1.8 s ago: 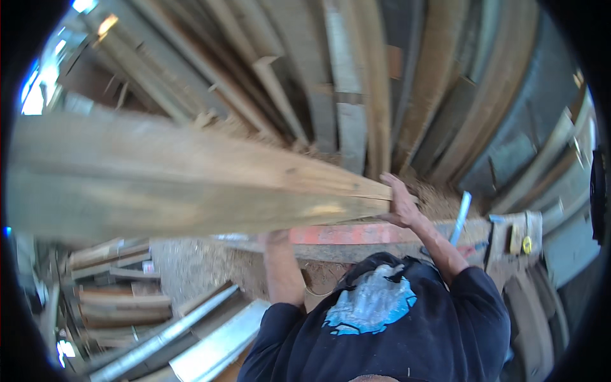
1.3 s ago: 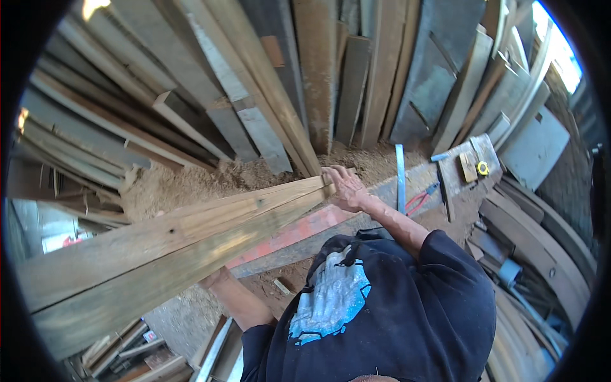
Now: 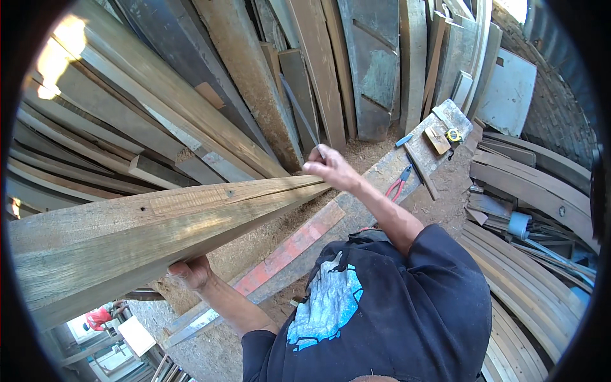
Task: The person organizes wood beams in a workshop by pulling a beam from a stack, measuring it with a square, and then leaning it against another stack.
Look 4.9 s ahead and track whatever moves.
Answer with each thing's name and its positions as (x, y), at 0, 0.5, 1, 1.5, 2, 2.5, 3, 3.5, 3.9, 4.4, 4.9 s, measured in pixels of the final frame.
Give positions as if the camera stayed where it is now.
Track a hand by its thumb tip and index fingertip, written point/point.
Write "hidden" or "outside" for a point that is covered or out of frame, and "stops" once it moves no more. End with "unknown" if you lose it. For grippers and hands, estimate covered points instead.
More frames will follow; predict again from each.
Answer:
pair of long wooden beams: (191, 224) (185, 208) (184, 224) (190, 252) (188, 378) hidden hidden outside outside outside outside
metal try square: (307, 126) (222, 170) (197, 182) (183, 320) outside hidden hidden hidden outside outside outside
left hand: (171, 272)/(153, 235) (192, 247)/(167, 214) (201, 261)/(184, 226) (224, 285)/(206, 248) outside/(169, 359) unknown
right hand: (306, 168)/(315, 164) (261, 227)/(251, 169) (253, 237)/(237, 184) (262, 262)/(242, 217) outside/(223, 344) outside outside unknown

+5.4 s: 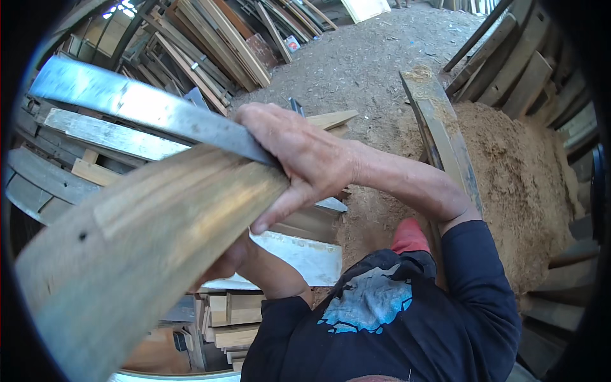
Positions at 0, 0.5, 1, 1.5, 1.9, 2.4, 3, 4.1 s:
pair of long wooden beams: (224, 196) (278, 98) (284, 72) (278, 39) (266, 40) (248, 34) (241, 41) (246, 45)
metal try square: (205, 126) (301, 74) (331, 45) (301, 18) outside outside (254, 20) (258, 21)
left hand: (183, 263)/(155, 207) (289, 114)/(274, 108) (299, 86)/(282, 83) (294, 71)/(279, 69) (277, 76)/(268, 78) (262, 77)/(259, 77) (271, 70)/(260, 71) (276, 71)/(268, 75)
right hand: (270, 232)/(246, 138) (309, 108)/(310, 93) (328, 56)/(329, 68) (279, 20)/(282, 23) (270, 21)/(270, 24) (259, 16)/(256, 19) (257, 33)/(258, 25) (268, 30)/(264, 26)

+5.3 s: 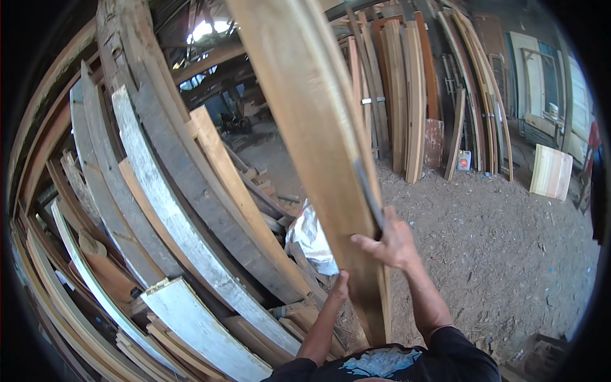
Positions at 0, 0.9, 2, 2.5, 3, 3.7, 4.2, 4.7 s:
pair of long wooden beams: (344, 210) (392, 200) (426, 150) (406, 126) (397, 121) (376, 121) (351, 127) (327, 133)
metal try square: (370, 199) (425, 185) hidden (418, 126) (402, 123) (389, 120) (368, 123) (343, 129)
left hand: (340, 273)/(356, 259) (373, 277)/(384, 271) (401, 191)/(399, 189) (393, 170)/(388, 170) (389, 159)/(385, 164) (376, 152)/(373, 160) (362, 154)/(359, 162) (340, 153)/(342, 161)
right hand: (356, 240)/(384, 219) (410, 218)/(417, 190) (428, 150)/(428, 141) (408, 121)/(406, 116) (402, 115)/(399, 115) (380, 116)/(379, 118) (359, 120)/(357, 123) (334, 127)/(333, 131)

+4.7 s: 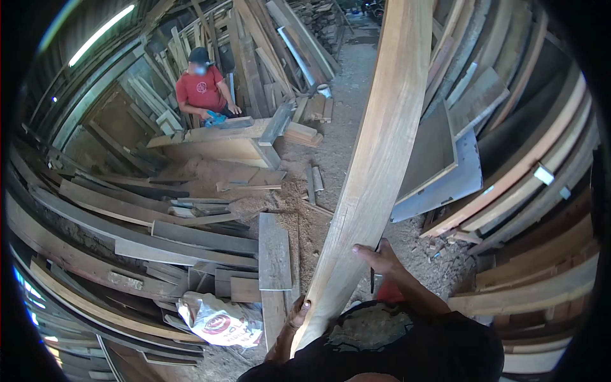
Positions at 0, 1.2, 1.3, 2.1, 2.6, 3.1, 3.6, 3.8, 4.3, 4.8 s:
pair of long wooden beams: (361, 215) (326, 126) (329, 124) (344, 85) (345, 70) (355, 64) (360, 53) (361, 49) (363, 39) (372, 22)
metal try square: (372, 277) (343, 140) (345, 138) (354, 93) (358, 75) (365, 67) (369, 55) (369, 52) (368, 38) (379, 17)
left hand: (308, 303)/(310, 304) (307, 190)/(310, 197) (307, 187)/(311, 194) (330, 128)/(331, 136) (331, 103)/(332, 111) (337, 95)/(338, 103) (345, 75)/(346, 82) (345, 71)/(347, 78) (346, 57)/(349, 64) (359, 35)/(362, 41)
right hand: (356, 249)/(356, 245) (327, 126)/(328, 131) (328, 125)/(329, 129) (346, 81)/(346, 86) (347, 67)/(347, 71) (355, 59)/(355, 64) (361, 47)/(361, 52) (360, 45)/(361, 49) (362, 33)/(362, 35) (372, 16)/(375, 18)

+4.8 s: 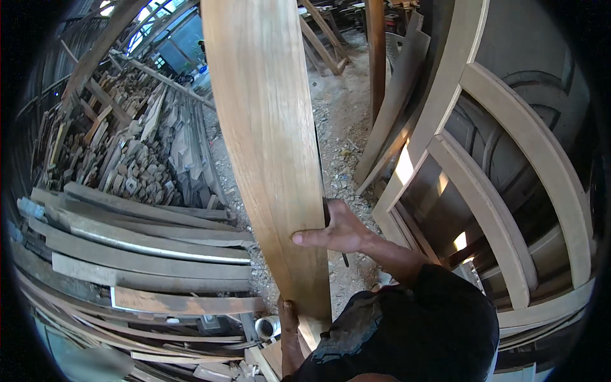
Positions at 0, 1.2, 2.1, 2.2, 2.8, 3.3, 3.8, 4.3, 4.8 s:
pair of long wooden beams: (284, 205) (322, 50) (394, 63) (396, 63) (414, 62) (417, 69) (423, 74) (429, 85) (404, 105)
metal try square: (325, 205) (337, 51) (391, 82) (394, 83) (418, 90) (444, 62) (450, 72) (437, 83) (393, 194)
left hand: (286, 303)/(294, 286) (319, 142)/(326, 127) (382, 121)/(384, 109) (384, 120)/(385, 110) (399, 114)/(402, 104) (405, 110)/(409, 100) (412, 109)/(417, 104) (415, 109)/(420, 101) (356, 166)/(359, 163)
right hand: (299, 239)/(302, 210) (305, 70)/(323, 49) (393, 49)/(415, 53) (399, 50)/(422, 54) (431, 51)/(437, 65) (431, 65)/(434, 76) (437, 78)/(438, 89) (423, 86)/(424, 95) (382, 195)/(378, 203)

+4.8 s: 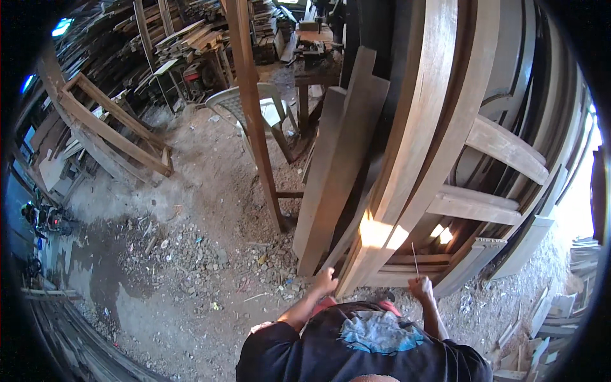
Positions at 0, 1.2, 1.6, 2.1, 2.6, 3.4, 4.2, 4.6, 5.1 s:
metal try square: (416, 267) hidden hidden (254, 294) (220, 236) (205, 188) (182, 142) (201, 119) (206, 121)
white plastic chair: (264, 113) (264, 113) (264, 113) (264, 113) (264, 113) (264, 113) (264, 113) (260, 118) (253, 122)
left hand: (336, 277)/(331, 270) (285, 332)/(284, 332) (234, 331)/(232, 330) (213, 334)/(210, 333) (219, 281)/(219, 268) (208, 215)/(210, 207) (186, 144)/(185, 149) (205, 115)/(205, 127) (212, 122)/(213, 124)
right hand: (410, 277)/(410, 285) (364, 369)/(368, 369) (292, 318)/(295, 317) (244, 298)/(245, 305) (209, 248)/(209, 253) (199, 204)/(202, 205) (247, 94)/(258, 104) (266, 99)/(268, 103) (249, 104)/(252, 106)

